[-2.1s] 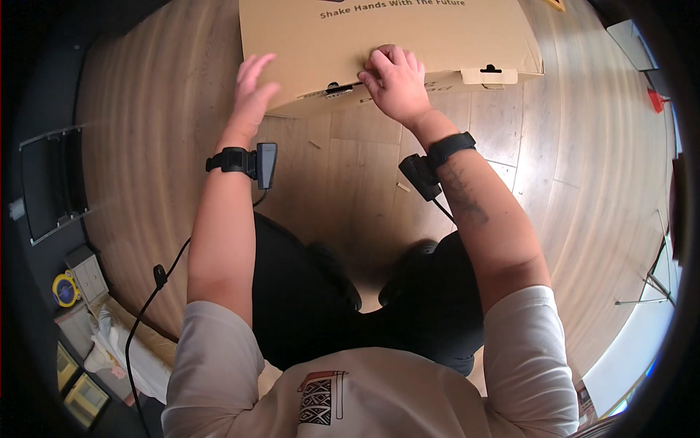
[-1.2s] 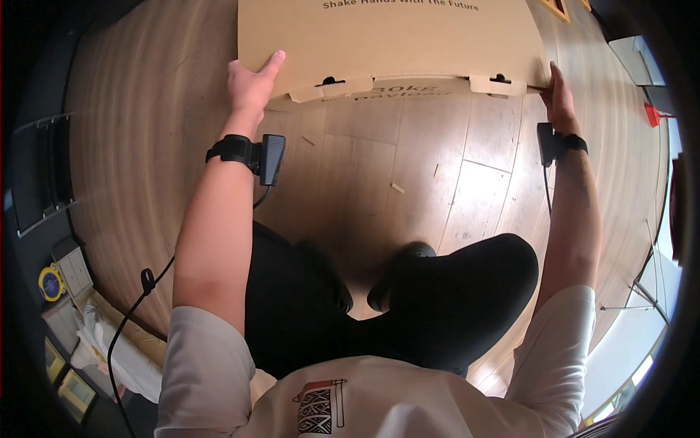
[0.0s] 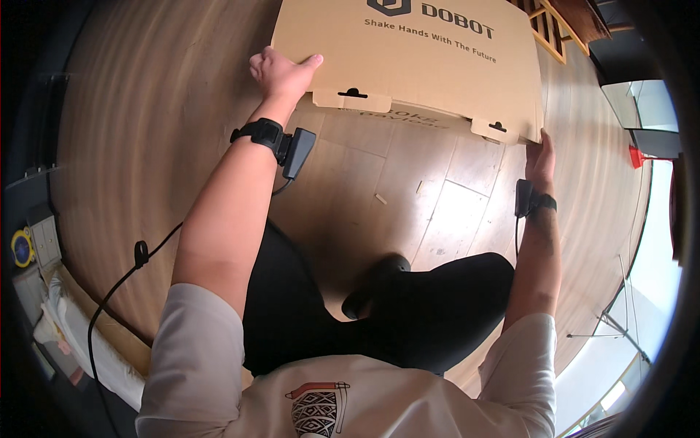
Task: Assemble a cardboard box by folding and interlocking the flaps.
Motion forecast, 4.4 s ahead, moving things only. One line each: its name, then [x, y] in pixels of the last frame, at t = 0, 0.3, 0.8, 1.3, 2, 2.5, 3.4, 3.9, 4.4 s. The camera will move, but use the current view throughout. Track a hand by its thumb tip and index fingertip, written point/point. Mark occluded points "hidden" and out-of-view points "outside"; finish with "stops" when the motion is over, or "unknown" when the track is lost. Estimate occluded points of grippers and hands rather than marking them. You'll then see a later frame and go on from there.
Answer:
left hand: [316, 61]/[274, 53] [317, 61]/[279, 51] [314, 59]/[282, 56] [325, 74]/[299, 46] [328, 91]/[282, 52] [330, 90]/[280, 51] [335, 89]/[290, 46] [342, 93]/[342, 52] [350, 88]/[374, 68]
right hand: [542, 131]/[535, 127] [544, 131]/[539, 131] [389, 122]/[386, 115] [384, 105]/[396, 108] [399, 95]/[403, 101] [407, 92]/[414, 82] [402, 95]/[399, 86] [403, 98]/[399, 85] [411, 100]/[401, 86]

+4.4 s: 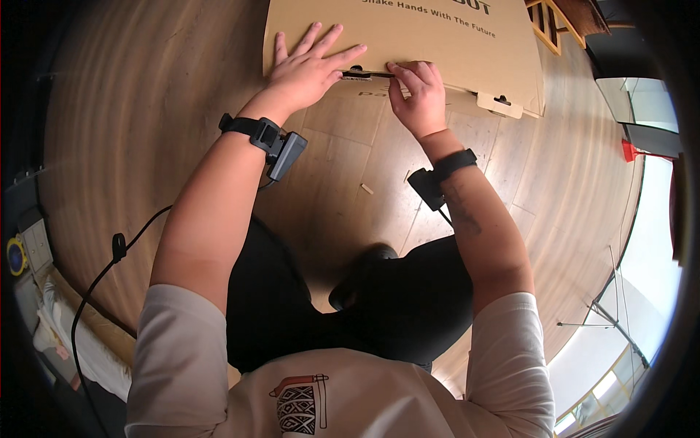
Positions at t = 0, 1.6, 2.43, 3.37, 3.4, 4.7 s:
left hand: [337, 68]/[363, 48] [335, 89]/[372, 52] [349, 92]/[371, 53] [346, 84]/[368, 49] [346, 84]/[369, 49] [339, 92]/[370, 49]
right hand: [401, 80]/[391, 66] [392, 76]/[394, 83] [397, 71]/[414, 84] [510, 111]/[519, 106] [509, 112]/[519, 106] [490, 91]/[501, 98]

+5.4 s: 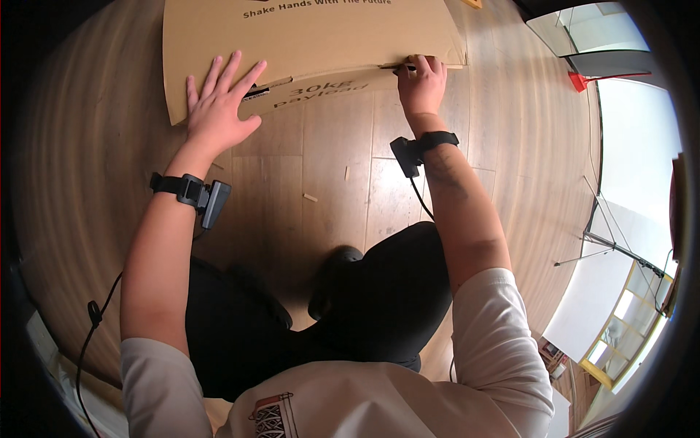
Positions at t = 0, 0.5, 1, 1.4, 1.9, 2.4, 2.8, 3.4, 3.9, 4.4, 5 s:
right hand: [404, 66]/[410, 59] [404, 64]/[404, 56] [403, 67]/[399, 62] [417, 23]/[417, 21] [421, 57]/[417, 24] [436, 74]/[421, 48] [421, 49]/[398, 21] [418, 61]/[400, 30] [404, 60]/[389, 40] [401, 60]/[394, 51] [408, 66]/[395, 59]

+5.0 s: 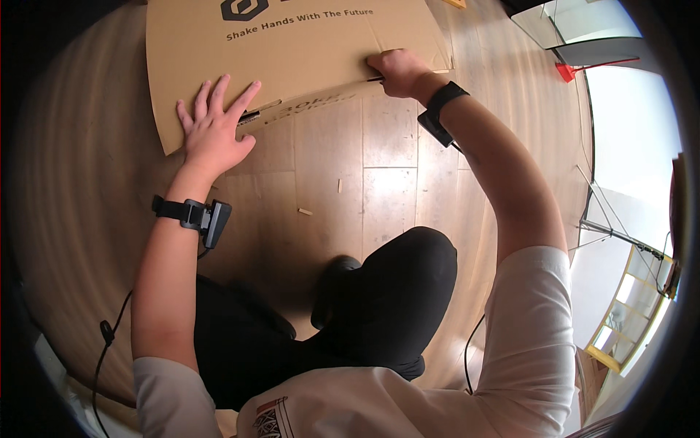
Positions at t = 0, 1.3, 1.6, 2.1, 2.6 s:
left hand: [239, 138]/[254, 84] [283, 80]/[289, 54] unknown
right hand: [391, 77]/[379, 70] [412, 69]/[405, 55] [413, 66]/[406, 55] [407, 69]/[402, 64] [388, 75]/[399, 68]

